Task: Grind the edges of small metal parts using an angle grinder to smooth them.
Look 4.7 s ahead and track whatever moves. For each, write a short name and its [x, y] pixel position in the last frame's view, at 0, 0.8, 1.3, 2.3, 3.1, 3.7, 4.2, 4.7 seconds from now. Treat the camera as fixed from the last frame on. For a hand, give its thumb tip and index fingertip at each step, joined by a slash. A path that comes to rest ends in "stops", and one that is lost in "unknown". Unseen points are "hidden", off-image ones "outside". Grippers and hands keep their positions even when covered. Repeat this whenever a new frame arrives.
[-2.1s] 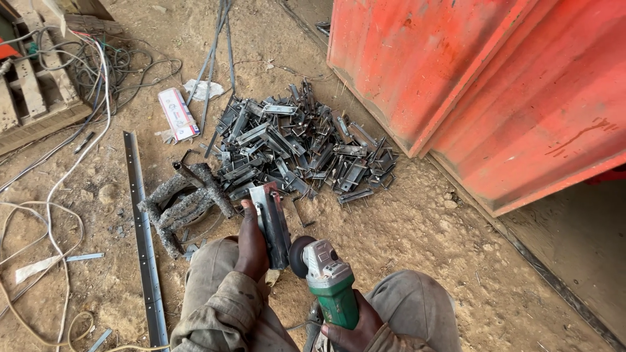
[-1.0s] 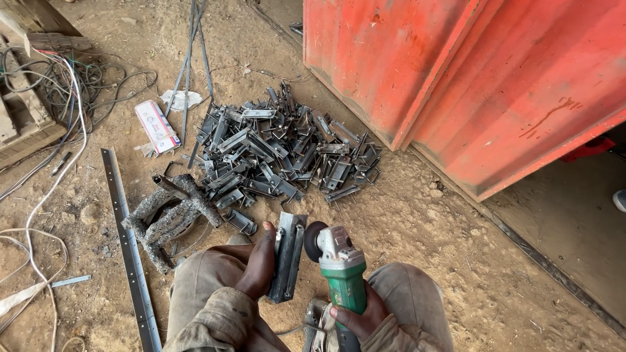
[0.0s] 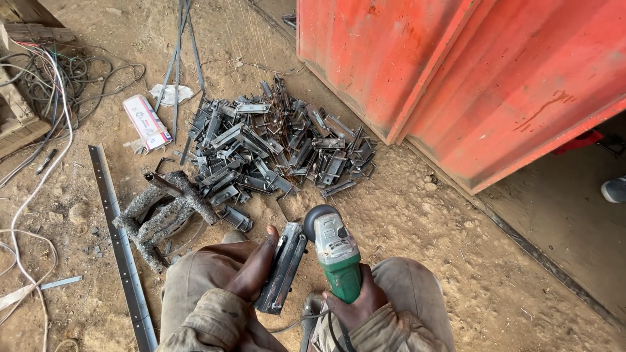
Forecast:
green and silver angle grinder: [339, 261] [342, 262] [349, 258] [332, 266] [326, 267] [326, 267] [334, 264] [348, 260]
steel angle bracket with welded pins: [283, 268] [283, 276] [275, 246] [268, 219] [267, 216] [271, 216] [265, 218] [247, 241]
left hand: [271, 222]/[301, 247] [274, 226]/[301, 254] [242, 214]/[285, 234] [247, 218]/[262, 206] [247, 219]/[264, 209] [257, 226]/[268, 211] [243, 218]/[264, 208] [198, 235]/[232, 231]
right hand: [326, 295]/[349, 272] [328, 294]/[347, 275] [335, 290]/[352, 278] [323, 302]/[341, 282] [316, 303]/[333, 287] [319, 304]/[329, 287] [324, 301]/[337, 286] [338, 291]/[343, 280]

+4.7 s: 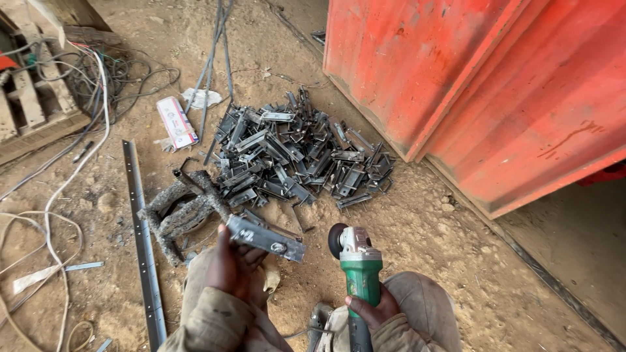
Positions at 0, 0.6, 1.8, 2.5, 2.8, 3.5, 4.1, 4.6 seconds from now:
green and silver angle grinder: [361, 268] [361, 270] [352, 276] [342, 277] [333, 282] [344, 275] [348, 274] [333, 281]
steel angle bracket with welded pins: [266, 239] [215, 315] [285, 238] [298, 249] [295, 245] [297, 255] [299, 252] [297, 244]
left hand: [222, 228]/[252, 227] [160, 340]/[160, 332] [272, 229]/[275, 237] [275, 233]/[281, 236] [265, 228]/[282, 238] [269, 229]/[273, 244] [272, 227]/[286, 245] [264, 224]/[285, 239]
right hand: [349, 298]/[354, 288] [348, 300]/[355, 293] [339, 311]/[349, 296] [331, 314]/[347, 302] [325, 322]/[341, 304] [333, 313]/[349, 301] [334, 310]/[351, 299] [325, 322]/[342, 303]

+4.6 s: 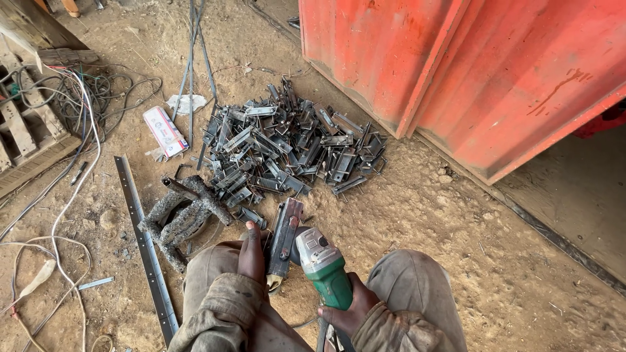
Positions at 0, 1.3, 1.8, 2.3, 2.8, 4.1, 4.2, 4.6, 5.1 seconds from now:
green and silver angle grinder: [326, 269] [342, 266] [338, 268] [337, 267] [337, 267] [342, 262] [342, 261] [338, 263] [336, 269]
steel angle bracket with welded pins: [284, 238] [263, 230] [278, 221] [293, 225] [294, 227] [273, 232] [274, 233] [276, 243] [273, 243]
left hand: [247, 222]/[273, 234] [223, 224]/[255, 213] [245, 231]/[256, 218] [261, 238]/[269, 226] [263, 239]/[273, 227] [228, 226]/[253, 221] [230, 228]/[255, 222] [232, 225]/[257, 224] [234, 223]/[254, 231]
right hand: [321, 310]/[337, 289] [332, 303]/[341, 284] [329, 306]/[338, 288] [330, 304]/[337, 287] [331, 304]/[336, 288] [330, 299]/[343, 282] [330, 298]/[343, 283] [328, 302]/[345, 288] [325, 308]/[343, 292]

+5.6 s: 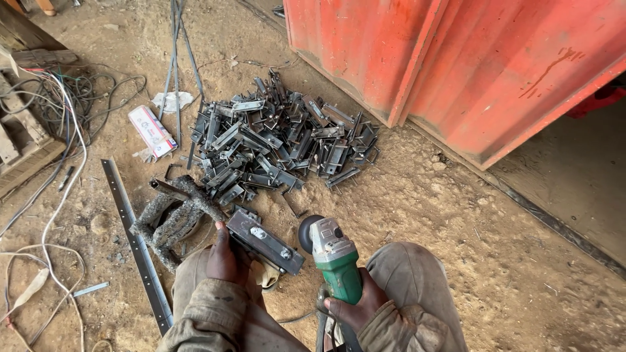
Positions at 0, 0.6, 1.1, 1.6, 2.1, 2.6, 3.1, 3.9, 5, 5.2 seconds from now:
steel angle bracket with welded pins: [265, 242] [275, 251] [274, 250] [284, 261] [285, 266] [294, 271] [284, 255] [288, 262] [187, 286] [185, 288]
left hand: [220, 223]/[241, 220] [239, 221]/[258, 241] [233, 222]/[253, 230] [251, 225]/[265, 234] [259, 228]/[266, 252] [271, 232]/[281, 258] [250, 228]/[274, 236] [279, 241]/[288, 235] [176, 302]/[155, 288] [171, 301]/[133, 305]
right hand: [327, 301]/[340, 282] [318, 307]/[335, 289] [325, 300]/[337, 280] [320, 304]/[332, 283] [326, 299]/[337, 278] [323, 303]/[335, 281] [332, 293]/[341, 274] [327, 295]/[341, 277] [334, 290]/[345, 275] [335, 290]/[345, 275]

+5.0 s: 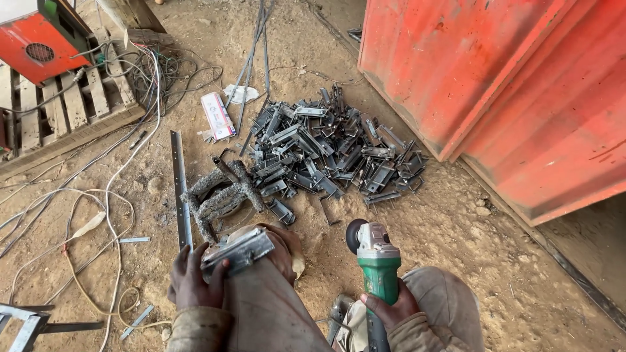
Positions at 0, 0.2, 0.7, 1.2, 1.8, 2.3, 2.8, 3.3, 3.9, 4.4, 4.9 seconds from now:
green and silver angle grinder: [379, 267] [378, 266] [377, 267] [374, 268] [366, 275] [366, 275] [350, 275] [358, 273] [347, 277] [351, 276] [357, 272]
steel angle bracket with welded pins: [238, 253] [234, 255] [232, 253] [238, 248] [298, 216] [298, 222] [299, 226] [296, 224] [296, 226] [297, 221] [296, 219]
left hand: [226, 264]/[212, 247] [223, 262]/[187, 257] [206, 264]/[197, 250] [207, 253]/[202, 251] [269, 191]/[290, 198] [284, 193]/[291, 196] [292, 195]/[292, 195] [285, 194]/[288, 194] [287, 195]/[289, 194] [287, 194]/[288, 191] [285, 192]/[272, 195]
right hand: [364, 296]/[375, 286] [364, 296]/[376, 285] [363, 298]/[374, 288] [362, 300]/[373, 290] [355, 306]/[361, 284] [353, 308]/[367, 293] [339, 308]/[361, 287] [343, 306]/[365, 286] [337, 309]/[361, 289] [339, 308]/[362, 292] [345, 308]/[362, 291]

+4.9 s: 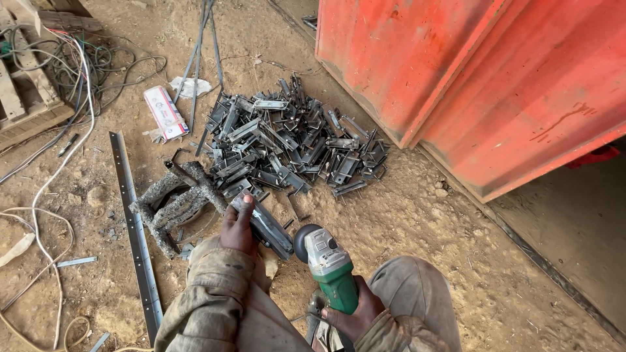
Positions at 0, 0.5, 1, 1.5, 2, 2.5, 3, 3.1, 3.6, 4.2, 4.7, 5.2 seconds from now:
steel angle bracket with welded pins: [264, 225] [265, 229] [273, 232] [277, 238] [287, 247] [288, 248] [289, 252] [288, 251] [287, 255] [287, 247] [285, 250] [284, 252]
left hand: [250, 197]/[235, 201] [256, 201]/[251, 198] [257, 203]/[262, 207] [252, 204]/[250, 210] [270, 214]/[271, 211] [276, 215]/[284, 217] [281, 219]/[282, 227] [278, 219]/[282, 225] [280, 220]/[284, 227] [268, 216]/[273, 210] [274, 222]/[266, 213] [276, 218]/[279, 229]
right hand: [324, 311]/[339, 290] [319, 311]/[336, 289] [317, 309]/[333, 290] [319, 311]/[330, 289] [323, 298]/[334, 280] [327, 299]/[337, 283] [324, 303]/[337, 286] [324, 307]/[333, 287] [329, 309]/[334, 287] [330, 321]/[325, 301] [331, 317]/[328, 294] [326, 313]/[332, 290]

